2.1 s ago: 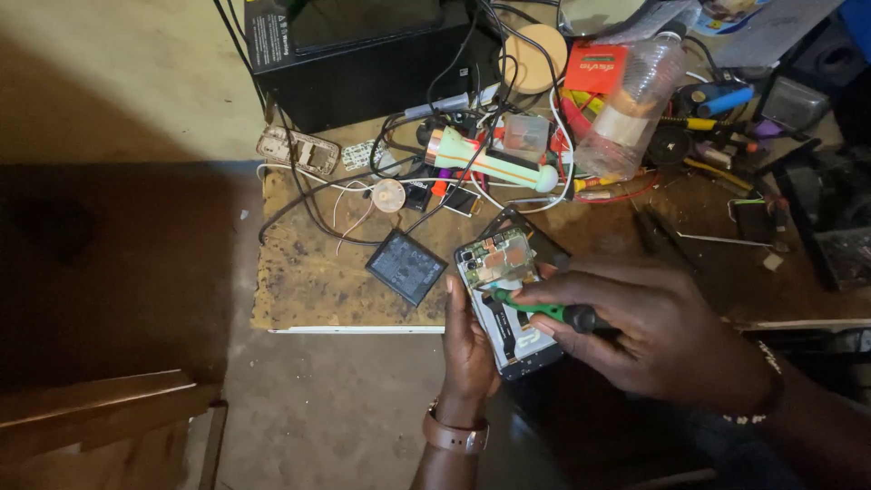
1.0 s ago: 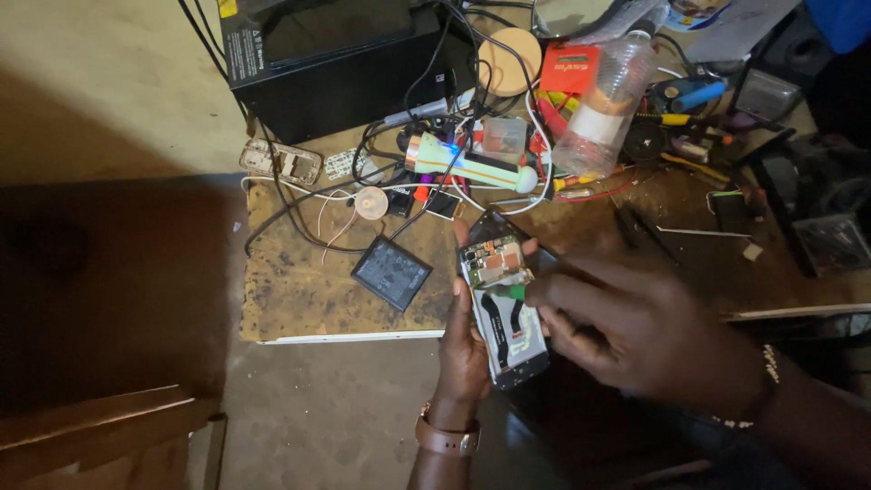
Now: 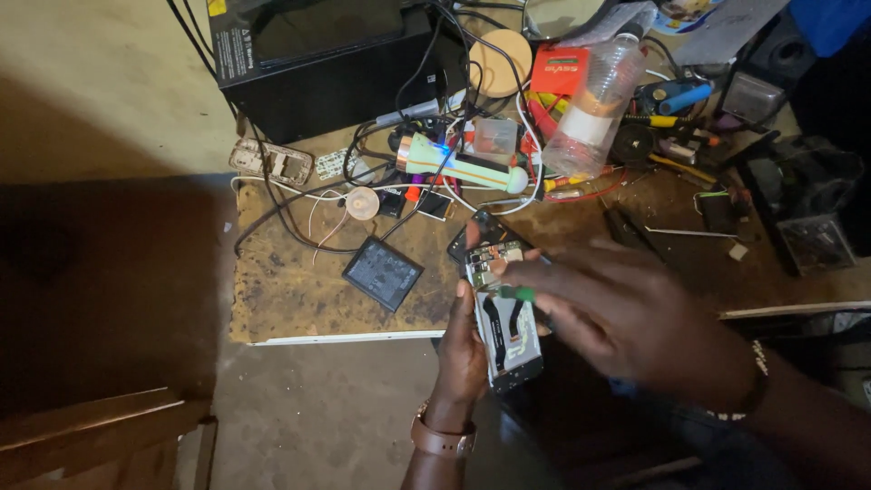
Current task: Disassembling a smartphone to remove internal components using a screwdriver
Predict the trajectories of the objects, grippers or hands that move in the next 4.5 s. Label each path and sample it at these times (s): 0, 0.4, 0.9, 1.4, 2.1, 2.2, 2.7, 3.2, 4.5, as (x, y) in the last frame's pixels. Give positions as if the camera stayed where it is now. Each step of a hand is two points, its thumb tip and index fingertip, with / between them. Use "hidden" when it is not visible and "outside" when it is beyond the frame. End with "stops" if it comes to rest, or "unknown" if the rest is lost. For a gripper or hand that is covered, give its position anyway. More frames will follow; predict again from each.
opened smartphone chassis: (505, 317) (506, 317) (508, 317) (507, 317) (503, 316) (496, 313) (450, 296) (462, 299) (522, 325)
green-handled screwdriver: (523, 294) (529, 291) (538, 295) (524, 292) (552, 283) (577, 264) (635, 232) (627, 243) (596, 274)
phone motherboard: (495, 263) (495, 262) (498, 265) (499, 264) (491, 262) (482, 258) (421, 252) (436, 254) (519, 271)
left hand: (462, 285)/(468, 233) (461, 285)/(524, 283) (467, 285)/(514, 273) (465, 282)/(473, 230) (457, 286)/(513, 266) (446, 283)/(519, 260) (390, 286)/(403, 228) (404, 284)/(419, 228) (453, 280)/(554, 288)
right hand: (543, 304)/(511, 276) (541, 301)/(515, 280) (533, 310)/(521, 289) (530, 312)/(527, 279) (546, 300)/(525, 271) (574, 280)/(560, 249) (613, 240)/(610, 211) (604, 254)/(591, 230) (586, 296)/(571, 258)

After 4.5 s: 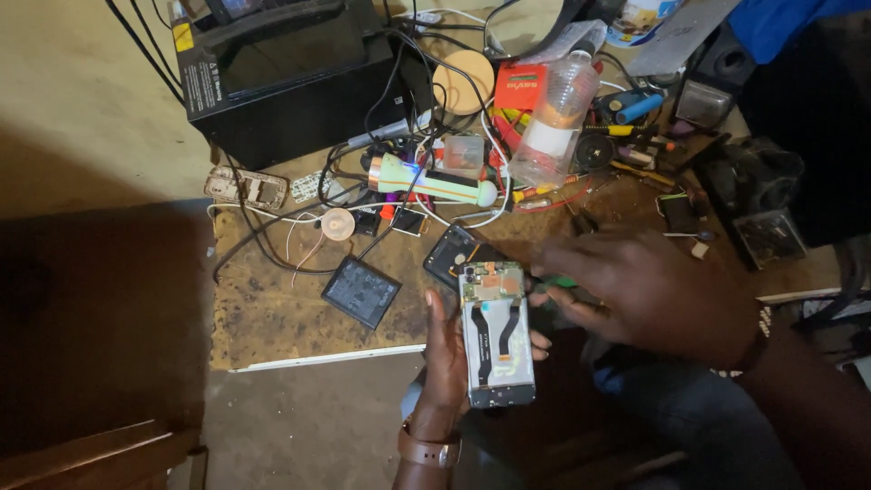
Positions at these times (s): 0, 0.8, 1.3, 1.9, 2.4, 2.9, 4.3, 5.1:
opened smartphone chassis: (497, 335) (475, 333) (471, 328) (481, 330) (478, 331) (441, 320) (450, 326) (442, 324)
green-handled screwdriver: (561, 282) (538, 268) (526, 271) (507, 310) (514, 310) (524, 255) (523, 209) (551, 224)
phone motherboard: (491, 282) (464, 283) (455, 282) (463, 283) (465, 280) (481, 252) stops
left hand: (428, 294)/(526, 296) (413, 301)/(509, 276) (417, 302)/(498, 278) (428, 301)/(482, 276) (423, 302)/(470, 276) (378, 306)/(448, 247) (386, 314)/(458, 256) (375, 316)/(451, 256)
right hand: (553, 303)/(536, 268) (528, 289)/(514, 259) (511, 290)/(491, 251) (497, 304)/(475, 262) (494, 300)/(486, 265) (509, 278)/(492, 263) (526, 227)/(521, 234) (516, 256)/(512, 228)

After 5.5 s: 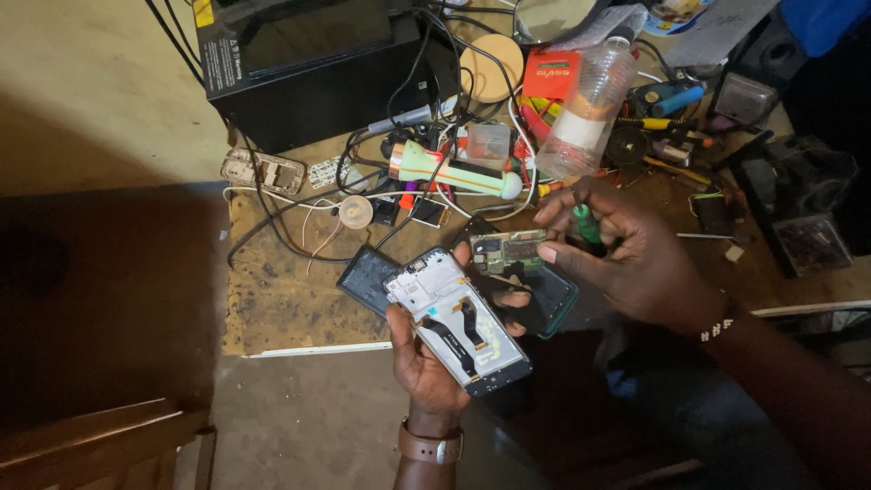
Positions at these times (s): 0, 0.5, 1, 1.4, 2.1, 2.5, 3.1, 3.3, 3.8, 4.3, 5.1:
opened smartphone chassis: (457, 321) (458, 322) (460, 322) (462, 338) (460, 367) stops
green-handled screwdriver: (585, 223) (583, 234) (586, 238) (600, 240) (639, 317) (639, 317) (640, 319) (641, 320) (642, 320) (643, 327) (635, 317)
phone motherboard: (510, 252) (510, 254) (511, 254) (552, 298) (560, 346) (560, 348) (561, 349) (561, 348) (563, 347) (559, 349) (556, 346)
left hand: (388, 311)/(466, 250) (389, 312)/(466, 251) (391, 315)/(471, 253) (397, 316)/(483, 268) (397, 331)/(494, 314) (397, 330)/(498, 315) (398, 327)/(499, 314) (398, 330)/(498, 313) (399, 330)/(500, 315) (398, 329)/(502, 315) (398, 329)/(498, 309)
right hand: (543, 252)/(541, 227) (543, 260)/(529, 238) (544, 260)/(536, 241) (579, 261)/(548, 265) (573, 311)/(550, 323) (572, 308)/(549, 323) (574, 313)/(547, 325) (574, 309)/(550, 325) (575, 314)/(550, 323) (580, 321)/(553, 331) (568, 311)/(547, 322)

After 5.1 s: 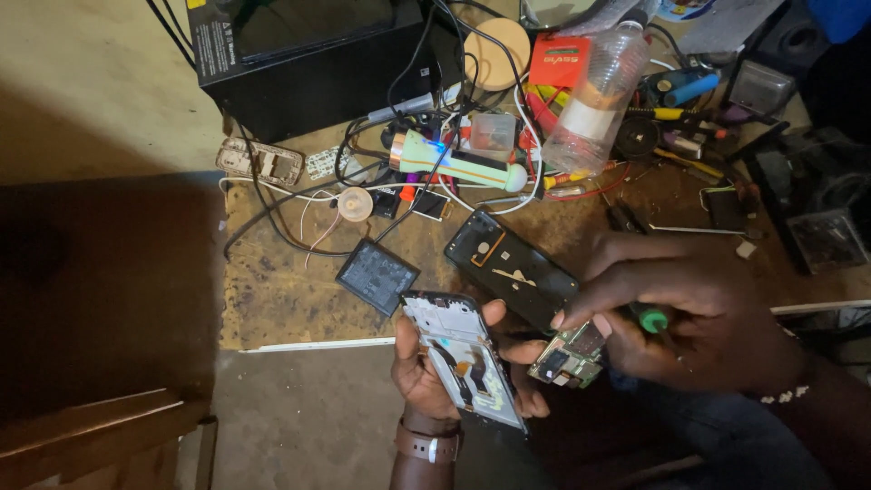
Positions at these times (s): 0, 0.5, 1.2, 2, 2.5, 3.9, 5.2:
opened smartphone chassis: (463, 361) (427, 299) (439, 300) (471, 320) (479, 320) (445, 294) (417, 287)
green-handled screwdriver: (653, 321) (645, 192) (566, 210) (588, 203) (578, 228) (622, 192) (509, 341)
phone motherboard: (570, 354) (600, 232) (516, 227) (512, 231) stops
left hand: (400, 326)/(504, 306) (365, 292)/(419, 229) (376, 292)/(435, 230) (410, 304)/(497, 246) (409, 306)/(510, 251) (391, 290)/(453, 232) (367, 296)/(418, 232)
right hand: (580, 313)/(558, 325) (609, 208)/(598, 205) (538, 220)/(545, 234) (569, 216)/(566, 202) (547, 245)/(547, 231) (614, 211)/(588, 156) (518, 351)/(504, 340)

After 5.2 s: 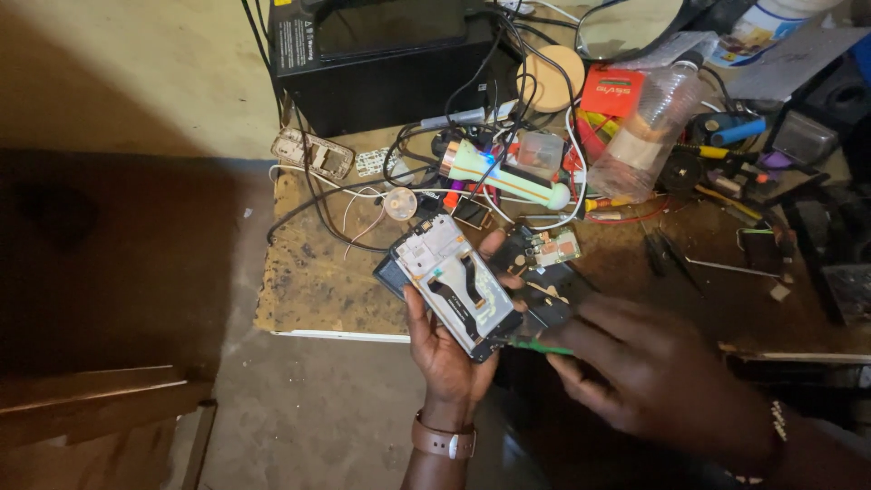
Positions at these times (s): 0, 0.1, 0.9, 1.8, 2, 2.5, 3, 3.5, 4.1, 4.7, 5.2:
opened smartphone chassis: (456, 287) (456, 288) (460, 289) (463, 289) (464, 291) (467, 289) (468, 289) (471, 289) (513, 300) (519, 301) (506, 273)
green-handled screwdriver: (547, 347) (543, 349) hidden (545, 350) (535, 346) (558, 343) (535, 340) (542, 346) (640, 277) (670, 272) (699, 267)
left hand: (408, 290)/(462, 235) (410, 291)/(463, 237) (411, 293)/(468, 241) (413, 292)/(473, 239) (420, 295)/(474, 248) (438, 299)/(481, 241) (444, 295)/(481, 242) (447, 285)/(502, 256) (490, 290)/(539, 261) (480, 289)/(548, 261) (469, 277)/(516, 227)
right hand: (554, 358)/(543, 346) (550, 359)/(543, 350) (552, 370)/(513, 360) (539, 375)/(528, 342) (555, 358)/(523, 340) (566, 357)/(534, 342) (545, 352)/(532, 330) (552, 356)/(534, 342) (614, 286)/(607, 267) (618, 336)/(635, 340) (678, 265)/(670, 259)

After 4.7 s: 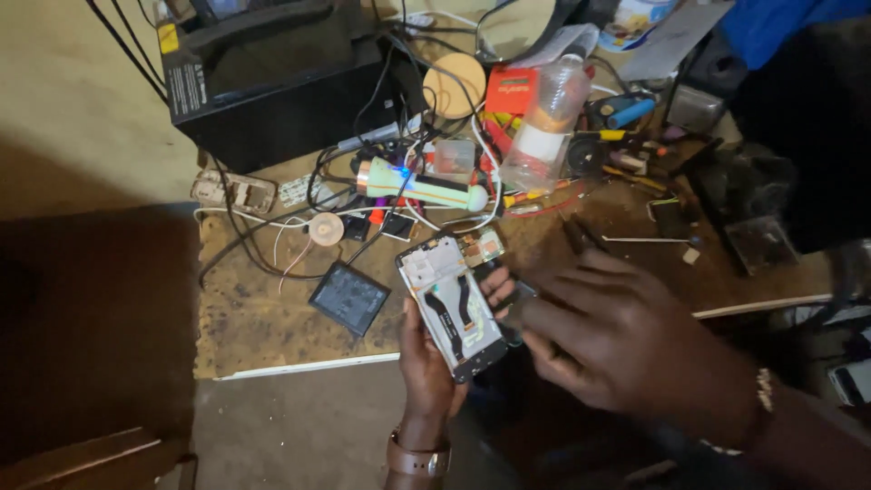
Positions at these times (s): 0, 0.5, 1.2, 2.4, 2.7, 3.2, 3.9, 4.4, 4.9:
opened smartphone chassis: (450, 306) (430, 282) (379, 291) (382, 300) (385, 297) (409, 292) (412, 306) (405, 307) (403, 306)
green-handled screwdriver: (570, 258) (590, 251) (544, 277) (538, 310) (517, 314) (526, 251) (491, 337) (479, 343) (481, 344)
left hand: (409, 301)/(475, 262) (391, 293)/(436, 235) (339, 312)/(380, 245) (346, 318)/(383, 254) (346, 315)/(388, 253) (368, 308)/(411, 245) (367, 320)/(417, 253) (364, 322)/(411, 258) (368, 325)/(405, 263)
right hand: (523, 329)/(539, 331) (572, 252)/(565, 248) (550, 290)/(545, 266) (544, 320)/(522, 270) (518, 323)/(507, 283) (555, 260)/(535, 235) (508, 341)/(501, 332) (486, 354)/(480, 341) (474, 367)/(466, 342)

